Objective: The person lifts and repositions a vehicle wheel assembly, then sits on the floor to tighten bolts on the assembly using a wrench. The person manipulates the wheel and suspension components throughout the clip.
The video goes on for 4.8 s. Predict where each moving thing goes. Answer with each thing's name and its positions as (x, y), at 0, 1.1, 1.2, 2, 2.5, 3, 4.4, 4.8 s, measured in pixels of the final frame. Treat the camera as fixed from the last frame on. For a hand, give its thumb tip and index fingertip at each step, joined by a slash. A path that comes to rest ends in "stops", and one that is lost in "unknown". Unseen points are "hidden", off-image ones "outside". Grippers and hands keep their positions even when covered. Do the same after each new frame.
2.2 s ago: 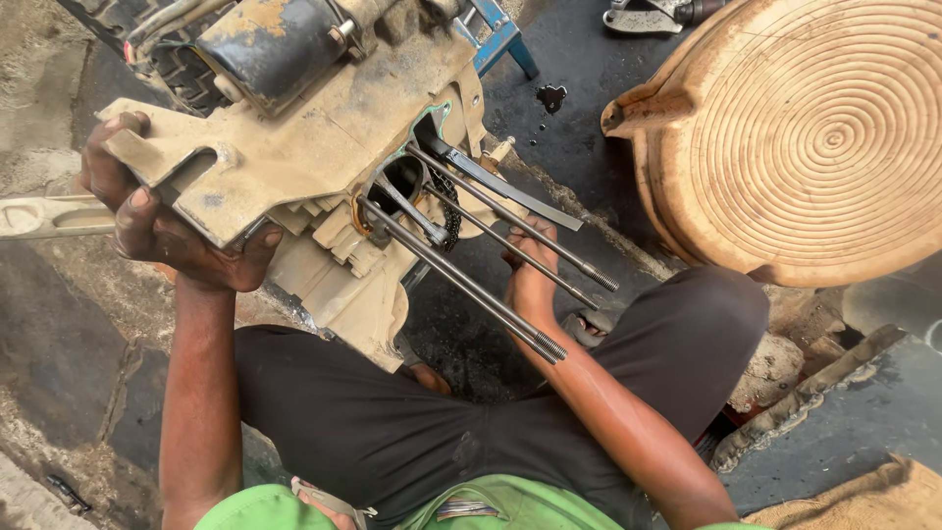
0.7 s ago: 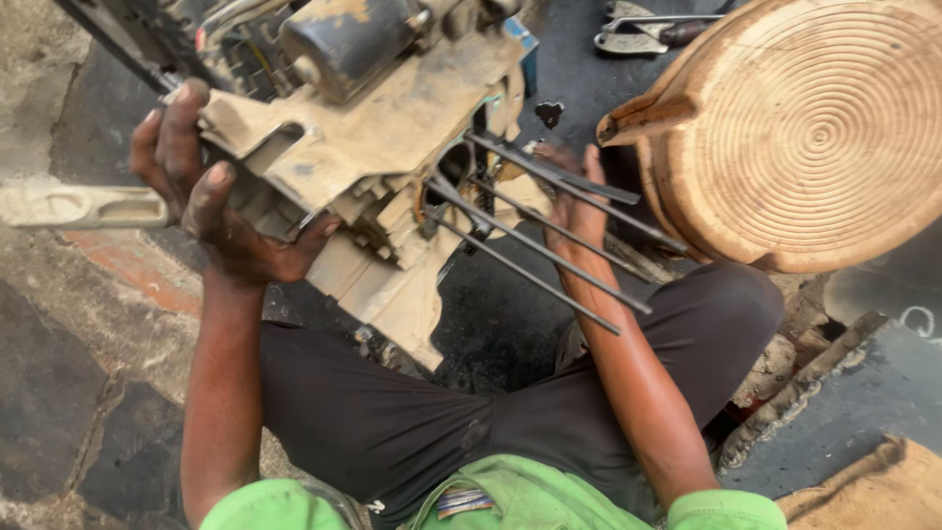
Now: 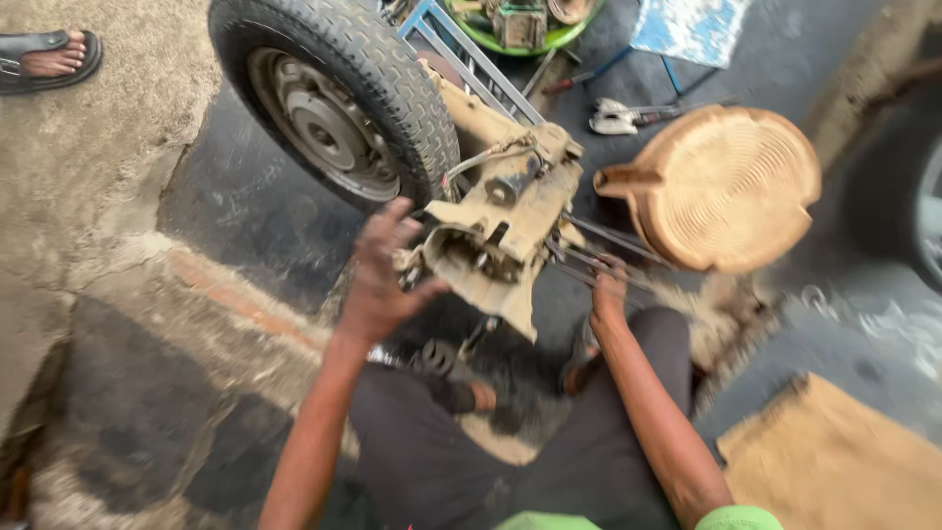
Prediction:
scooter engine and wheel assembly: (427, 162) (437, 175) (438, 182) (427, 188) (421, 199) (413, 202) (374, 216) (357, 238)
left hand: (452, 286)/(414, 218) (431, 77)/(412, 52) (420, 92)/(400, 72) (410, 58)/(403, 62) (386, 78)/(410, 62) (473, 149)/(469, 127) (423, 161)/(397, 150) (363, 189)/(353, 171)
right hand: (599, 255)/(597, 251) (546, 258)/(517, 258) (542, 265)/(515, 265) (535, 285)/(520, 284) (528, 294)/(514, 293) (525, 301)/(508, 299) (494, 305)/(480, 302) (490, 324)/(477, 320)

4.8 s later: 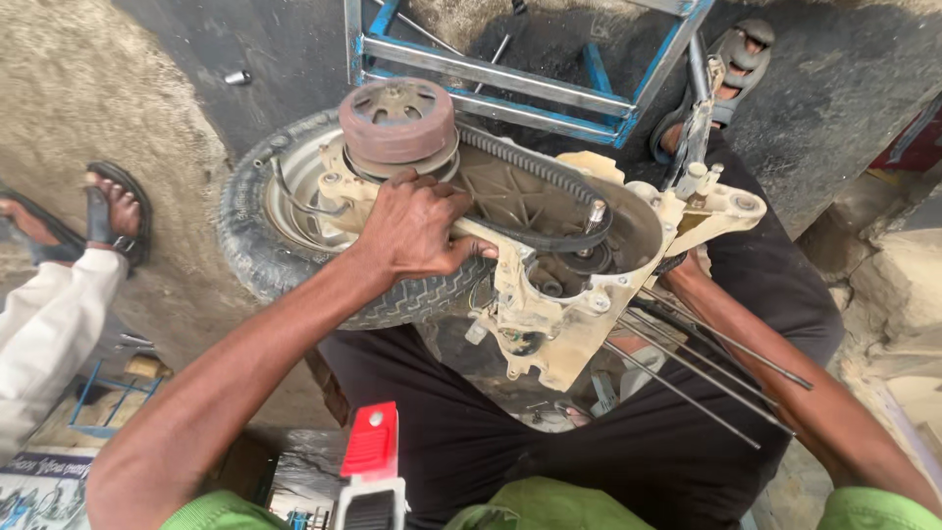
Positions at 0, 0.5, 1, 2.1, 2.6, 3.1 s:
scooter engine and wheel assembly: (478, 228) (491, 239) (490, 214) (477, 192) (478, 188) (470, 190)
blue metal stand: (515, 62) (515, 62) (515, 62) (523, 45) (495, 43) (470, 40)
left hand: (490, 254)/(455, 218) (470, 240)/(456, 207) (498, 227)/(466, 198) (534, 182)/(493, 162) (538, 187)/(497, 161) (531, 185)/(500, 159)
right hand: (656, 204)/(635, 199) (666, 217)/(646, 210) (671, 179)/(655, 174) outside unknown

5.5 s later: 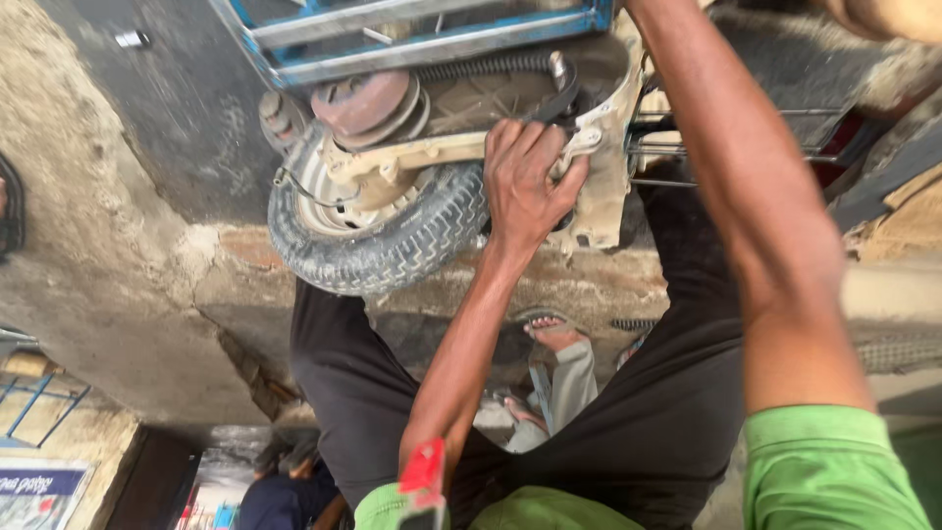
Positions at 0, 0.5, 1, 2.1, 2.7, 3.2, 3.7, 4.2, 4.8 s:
scooter engine and wheel assembly: (456, 162) (464, 162) (508, 148) (508, 148) (475, 120) (472, 126) (499, 142) (488, 130) (470, 132)
blue metal stand: hidden hidden (368, 21) outside stops
small metal bolt: hidden hidden hidden hidden hidden hidden hidden outside (494, 292)
left hand: (576, 163)/(555, 158) (600, 145)/(573, 119) outside (31, 94)/outside (380, 291)/(355, 223) (386, 288)/(363, 218) (391, 284)/(375, 229) (395, 279)/(375, 222) (383, 271)/(348, 219)

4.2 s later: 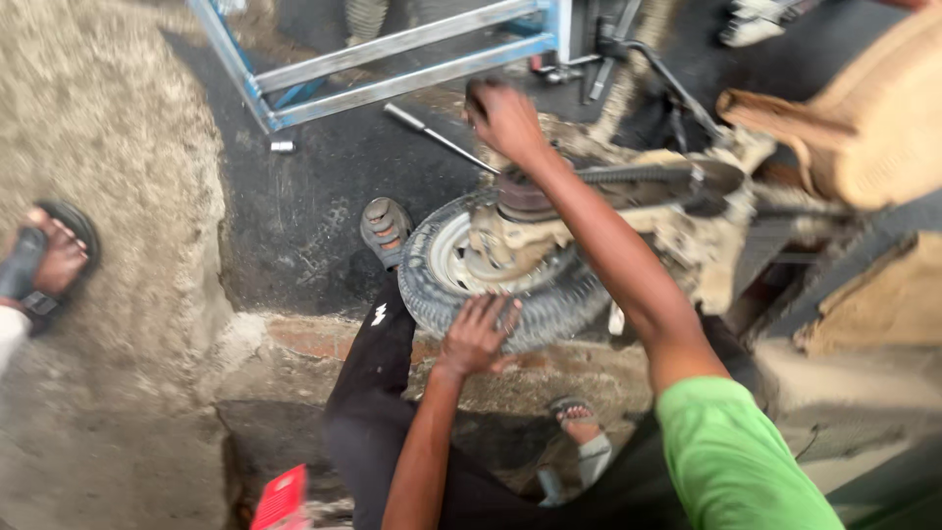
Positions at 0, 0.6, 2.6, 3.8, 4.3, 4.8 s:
scooter engine and wheel assembly: (574, 236) (576, 239) (556, 244) (561, 252) stops
small metal bolt: (477, 103) (599, 367) hidden hidden hidden hidden
left hand: (514, 356)/(515, 303) (518, 347)/(504, 298) (488, 334)/(484, 288) outside outside outside
right hand: (470, 113)/(478, 105) (605, 370)/(604, 361) (627, 268)/(625, 258) outside outside (354, 507)/(358, 501)

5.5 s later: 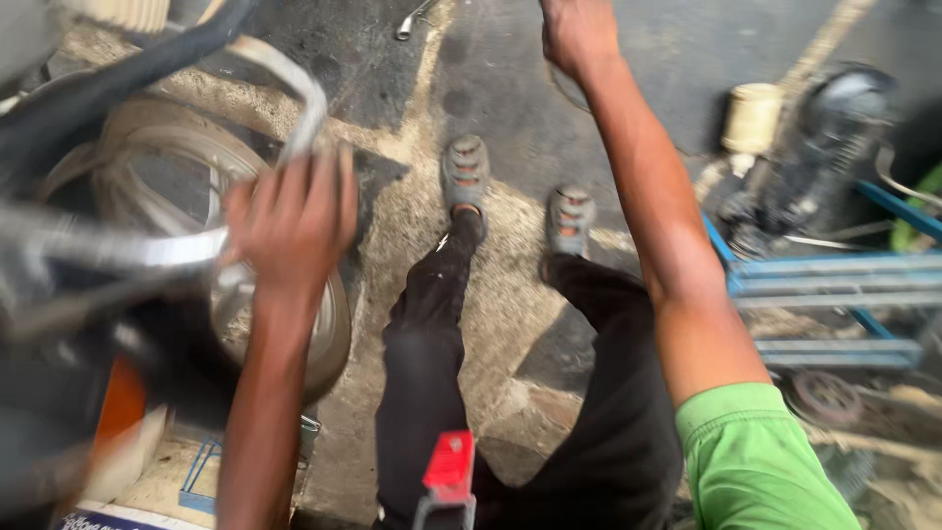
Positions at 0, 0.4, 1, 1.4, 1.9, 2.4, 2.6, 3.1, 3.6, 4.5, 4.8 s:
steel ring wrench: (418, 18) (465, 39) (505, 57) (725, 320) outside outside outside outside outside (870, 479) (850, 471)
small metal bolt: hidden hidden (330, 199) (469, 205) (616, 509) outside outside outside (866, 529) (834, 388) hidden
left hand: (342, 160)/(322, 142) (352, 174)/(322, 147) (334, 192)/(309, 178) (490, 224)/(474, 197) outside/(683, 529) outside outside outside (798, 502)/(789, 494) (796, 418)/(797, 413) (790, 407)/(797, 399)

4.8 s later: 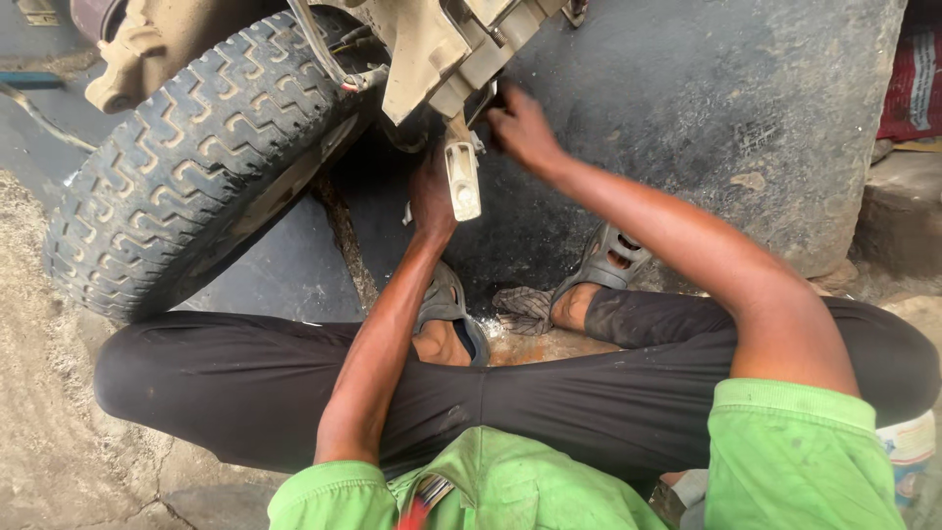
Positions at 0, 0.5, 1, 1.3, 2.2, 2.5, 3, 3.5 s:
scooter engine and wheel assembly: (294, 110) (294, 110) (294, 110) (294, 110) (294, 110) (294, 110) (294, 110) (269, 12)
steel ring wrench: (446, 155) hidden hidden hidden (449, 194) (438, 178) (453, 193) (448, 138)
left hand: (463, 163)/(456, 141) (472, 157)/(469, 150) (476, 157)/(474, 152) (480, 135)/(481, 127) (469, 133)/(470, 107) (453, 177)/(440, 157) (455, 37)/outside outside
right hand: (491, 113)/(494, 102) (477, 106)/(491, 84) (475, 102)/(483, 83) (478, 104)/(488, 107) (507, 68)/(485, 91) (503, 68)/(473, 77) (502, 73)/(473, 92) (475, 14)/(457, 48)

